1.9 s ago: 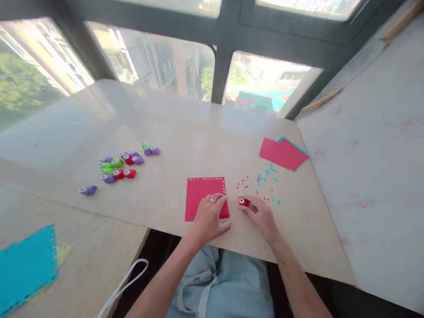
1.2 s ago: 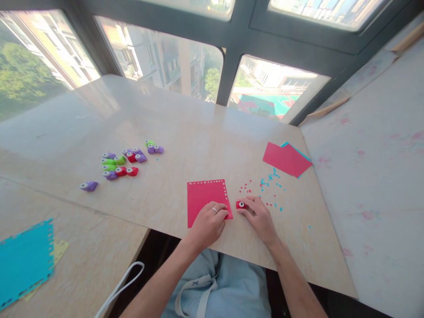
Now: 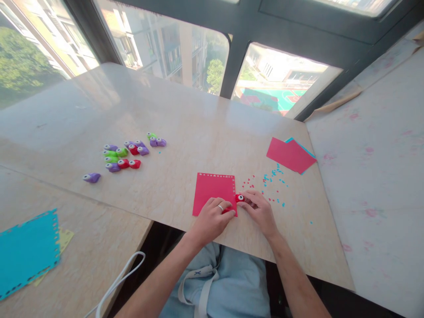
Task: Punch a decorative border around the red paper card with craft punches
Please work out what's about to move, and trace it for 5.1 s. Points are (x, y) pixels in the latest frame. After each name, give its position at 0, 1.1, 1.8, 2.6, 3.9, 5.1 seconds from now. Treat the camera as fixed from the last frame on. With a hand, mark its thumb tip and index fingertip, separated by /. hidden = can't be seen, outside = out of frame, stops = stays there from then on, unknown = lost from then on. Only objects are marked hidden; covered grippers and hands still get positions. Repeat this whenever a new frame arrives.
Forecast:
left hand: (232, 215)/(234, 214) (233, 216)/(237, 216) (233, 216)/(237, 216) (232, 213)/(236, 214) (233, 212)/(235, 215) (214, 197)/(219, 190)
right hand: (239, 201)/(238, 194) (238, 202)/(237, 195) (238, 205)/(238, 197) (239, 202)/(237, 193) (240, 200)/(237, 194) (237, 191)/(241, 196)

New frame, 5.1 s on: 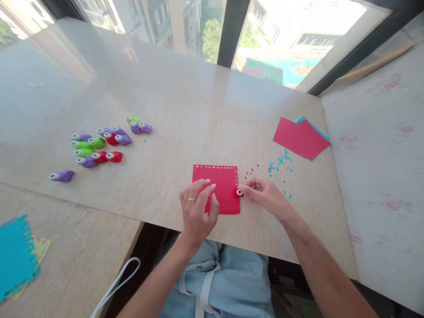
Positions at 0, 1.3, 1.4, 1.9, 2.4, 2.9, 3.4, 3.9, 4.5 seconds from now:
red craft punch: (238, 192) (240, 193) (241, 194) (239, 192) (240, 194) (245, 192) (276, 199) (321, 198) (324, 195)
right hand: (238, 186)/(243, 191) (237, 192)/(248, 194) (237, 191)/(248, 195) (237, 191)/(247, 198) (239, 193)/(251, 196) (242, 197)/(240, 188) (275, 201)/(272, 195) (320, 198)/(316, 193) (323, 193)/(318, 192)

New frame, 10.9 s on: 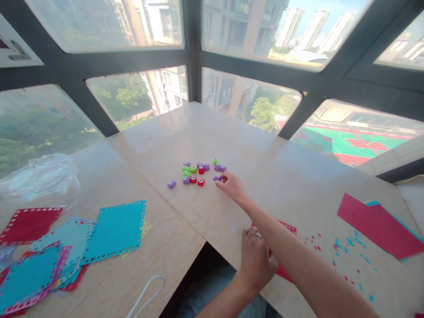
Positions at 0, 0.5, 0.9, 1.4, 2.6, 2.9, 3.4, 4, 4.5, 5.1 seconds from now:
purple craft punch: (218, 178) (313, 232) (314, 261) (309, 259) stops
left hand: (270, 250)/(276, 247) (273, 246)/(278, 245) (288, 277)/(281, 241) (279, 260)/(281, 239) (280, 258)/(280, 242) (280, 257)/(280, 241) (280, 257)/(280, 241) (285, 263)/(282, 244) (291, 273)/(287, 249) (291, 272)/(287, 251)
right hand: (218, 182)/(219, 181) (312, 236)/(307, 231) (317, 266)/(313, 260) (313, 265)/(307, 255) (312, 268)/(306, 256) (314, 268)/(306, 258) (313, 270)/(307, 255) (311, 268)/(305, 253) stops

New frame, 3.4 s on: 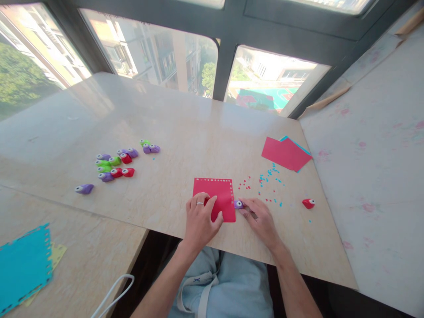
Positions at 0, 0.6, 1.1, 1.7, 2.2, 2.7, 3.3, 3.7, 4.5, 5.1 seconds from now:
left hand: (218, 210)/(217, 198) (222, 213)/(218, 200) (227, 219)/(222, 202) (227, 218)/(222, 204) (222, 215)/(225, 219) (220, 215)/(225, 217) (223, 217)/(227, 220) (224, 218)/(227, 222) (226, 220)/(228, 224) (225, 219)/(229, 220)

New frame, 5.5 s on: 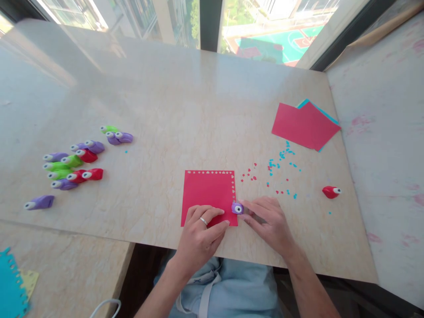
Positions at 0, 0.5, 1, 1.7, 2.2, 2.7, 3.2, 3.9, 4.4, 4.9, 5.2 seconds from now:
left hand: (223, 224)/(230, 225) (224, 224)/(230, 225) (223, 224)/(230, 224) (225, 224)/(230, 225) (227, 225)/(230, 225) (219, 221)/(224, 212) unknown
right hand: (241, 214)/(238, 205) (241, 211)/(236, 201) (241, 211)/(237, 201) (241, 211)/(237, 200) (239, 211)/(237, 199) (240, 211)/(239, 198) (240, 206)/(238, 202) (241, 204)/(239, 199) (238, 202)/(243, 205) (236, 203)/(246, 209) (236, 203)/(247, 211)

